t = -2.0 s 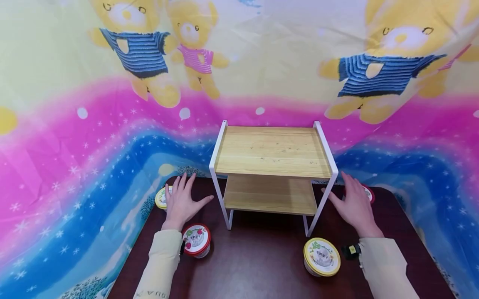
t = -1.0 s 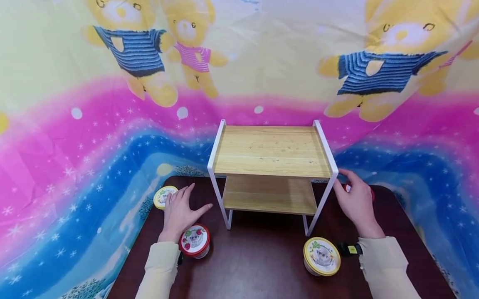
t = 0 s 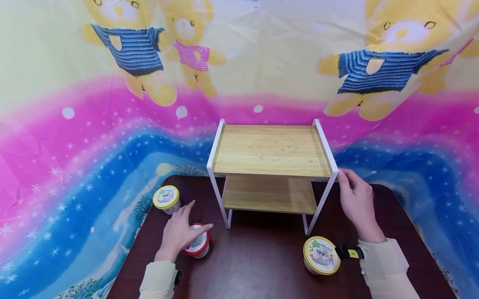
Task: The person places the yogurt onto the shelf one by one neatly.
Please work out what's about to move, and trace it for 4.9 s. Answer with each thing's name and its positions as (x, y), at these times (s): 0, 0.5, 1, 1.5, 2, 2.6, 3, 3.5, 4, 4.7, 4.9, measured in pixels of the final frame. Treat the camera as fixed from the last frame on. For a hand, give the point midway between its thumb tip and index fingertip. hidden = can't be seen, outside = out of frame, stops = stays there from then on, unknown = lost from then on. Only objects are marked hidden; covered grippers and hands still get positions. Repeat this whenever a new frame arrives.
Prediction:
red-lidded strawberry yogurt cup: (197, 242) (197, 242) (197, 242) (197, 239) (197, 238) (196, 236) (196, 233) (197, 230) (196, 228) (195, 224) (195, 222)
left hand: (204, 213) (202, 223) (203, 232) (202, 237) (201, 237) (199, 236) (199, 231) (200, 228) (199, 224) (198, 219) (198, 217)
right hand: (342, 170) (342, 172) (337, 175) (331, 179) stops

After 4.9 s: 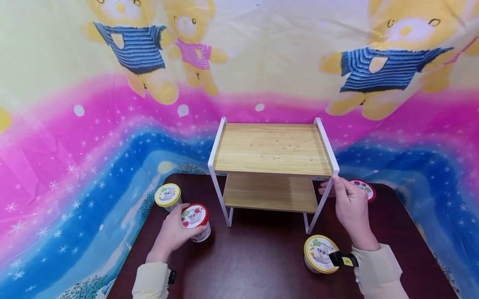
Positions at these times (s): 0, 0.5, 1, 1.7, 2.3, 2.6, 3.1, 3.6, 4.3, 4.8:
red-lidded strawberry yogurt cup: (196, 220) (196, 218) (196, 216) (198, 214) (199, 212) (200, 210) (202, 210) (203, 209) stops
left hand: (199, 216) (199, 214) (200, 212) (202, 209) (203, 207) (204, 206) (206, 205) (207, 204) (210, 203) (212, 204)

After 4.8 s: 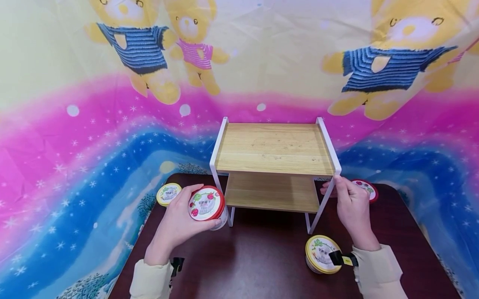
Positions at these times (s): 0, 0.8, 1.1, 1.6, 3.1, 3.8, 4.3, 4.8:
red-lidded strawberry yogurt cup: (207, 207) (211, 205) (213, 204) (219, 204) (235, 196) (239, 193) (239, 189) (238, 182)
left hand: (213, 203) (217, 201) (219, 201) (224, 201) (241, 195) (246, 192) (247, 188) (245, 181)

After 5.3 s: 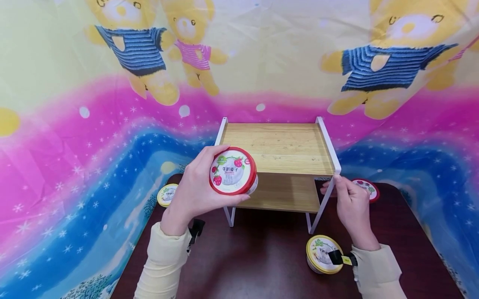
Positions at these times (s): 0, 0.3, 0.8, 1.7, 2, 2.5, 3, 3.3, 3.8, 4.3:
red-lidded strawberry yogurt cup: (234, 173) (233, 166) (233, 159) (230, 145) (230, 140) (232, 137) (236, 136) stops
left hand: (240, 172) (240, 164) (239, 157) (236, 141) (235, 136) (237, 132) (242, 129) stops

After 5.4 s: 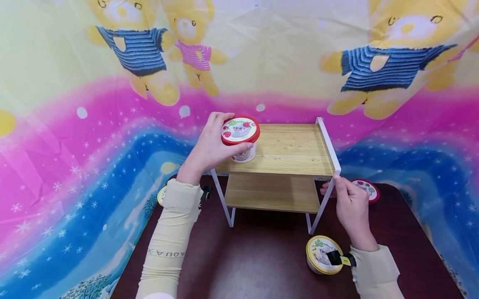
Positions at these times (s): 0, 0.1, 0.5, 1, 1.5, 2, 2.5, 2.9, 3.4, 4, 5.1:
left hand: (244, 129) (244, 130) (245, 130) (243, 127) (239, 125) (233, 129) (230, 132) (224, 135) (218, 139) (210, 145) unknown

